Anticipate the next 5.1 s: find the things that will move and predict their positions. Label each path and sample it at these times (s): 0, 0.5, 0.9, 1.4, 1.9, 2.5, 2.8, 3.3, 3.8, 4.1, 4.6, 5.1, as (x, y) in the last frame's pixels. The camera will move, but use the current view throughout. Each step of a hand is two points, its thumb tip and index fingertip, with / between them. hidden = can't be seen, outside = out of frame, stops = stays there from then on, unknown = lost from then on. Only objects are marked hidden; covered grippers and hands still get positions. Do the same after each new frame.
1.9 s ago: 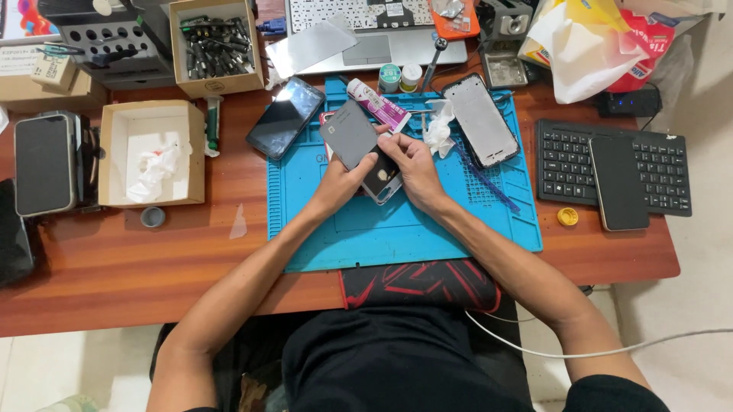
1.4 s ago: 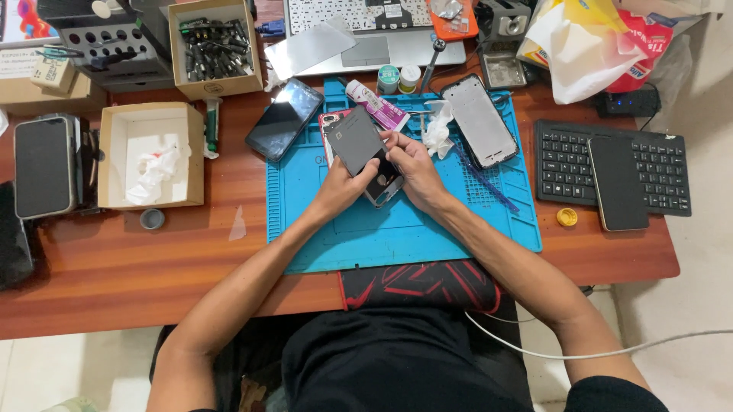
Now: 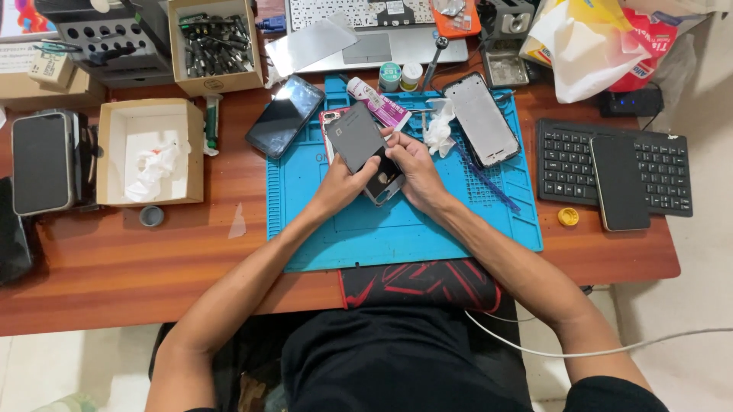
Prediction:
gray phone display panel: (363, 151) (362, 150) (360, 150) (353, 146) (343, 142) (355, 145) (355, 144) (344, 137) (353, 145) stops
left hand: (381, 154)/(384, 143) (381, 154)/(384, 143) (378, 155)/(380, 142) (378, 145)/(372, 121) (365, 137)/(352, 108) (378, 145)/(378, 123) (379, 145)/(372, 110) (368, 142)/(361, 122) (376, 143)/(370, 109) (373, 140)/(365, 110) (372, 134)/(373, 121) (376, 141)/(375, 113)
right hand: (384, 149)/(388, 148) (385, 153)/(388, 148) (384, 153)/(385, 146) (380, 152)/(373, 139) (373, 144)/(370, 140) (381, 155)/(380, 152) (383, 157)/(379, 153) (371, 144)/(368, 142) (382, 156)/(378, 148) stops

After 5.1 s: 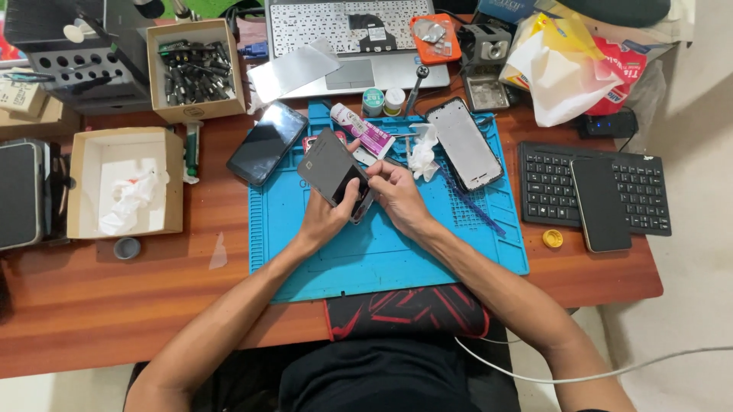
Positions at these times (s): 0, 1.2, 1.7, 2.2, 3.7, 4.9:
left hand: (359, 171)/(356, 144) (355, 180)/(362, 170) (357, 184)/(366, 155) (361, 176)/(362, 171) (357, 174)/(362, 167) (355, 171)/(359, 159)
right hand: (364, 183)/(361, 174) (366, 183)/(370, 184) (371, 187)/(377, 187) (371, 184)/(378, 185) (364, 183)/(362, 178) (368, 185)/(364, 176)

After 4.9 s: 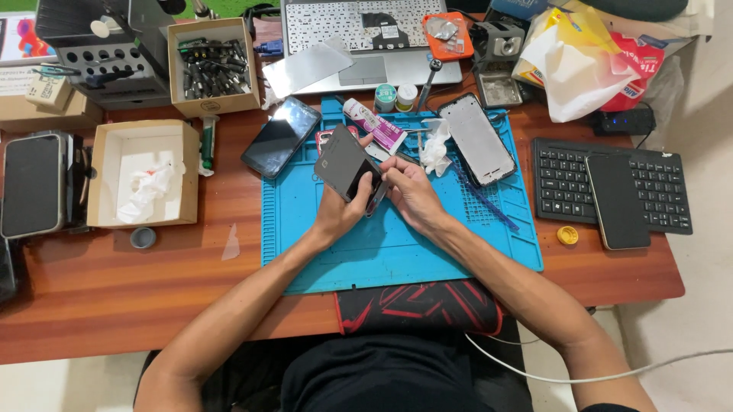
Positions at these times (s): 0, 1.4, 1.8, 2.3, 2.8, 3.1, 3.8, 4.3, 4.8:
gray phone display panel: (348, 168) (346, 164) (339, 160) (344, 164) (331, 159) stops
left hand: (370, 158)/(374, 147) (366, 155)/(370, 150) (360, 161)/(364, 148) (367, 157)/(369, 144) (355, 153)/(340, 125) (357, 162)/(350, 129) (358, 164)/(356, 136) (358, 157)/(354, 135) (355, 151)/(359, 146)

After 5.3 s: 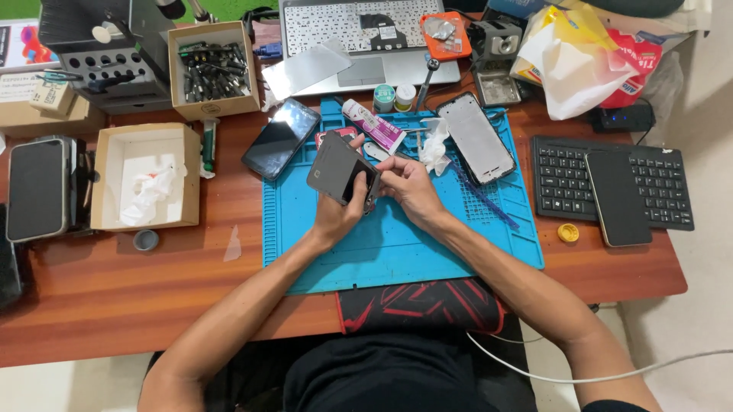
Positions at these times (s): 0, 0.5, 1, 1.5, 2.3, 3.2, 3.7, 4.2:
gray phone display panel: (344, 172) (331, 163) (328, 166) (347, 185) (315, 157) (325, 155) (332, 157) (263, 137)
left hand: (360, 169)/(362, 139) (346, 155)/(350, 138) (345, 160)/(345, 137) (370, 184)/(377, 170) (340, 156)/(332, 130) (355, 155)/(340, 126) (360, 156)/(349, 132) (272, 121)/(272, 115)
right hand: (375, 178)/(371, 171) (377, 165)/(371, 160) (371, 167)/(370, 169) (375, 175)/(374, 171) (395, 163)/(390, 167) (373, 166)/(369, 163) (372, 161)/(375, 169) (336, 216)/(350, 165)

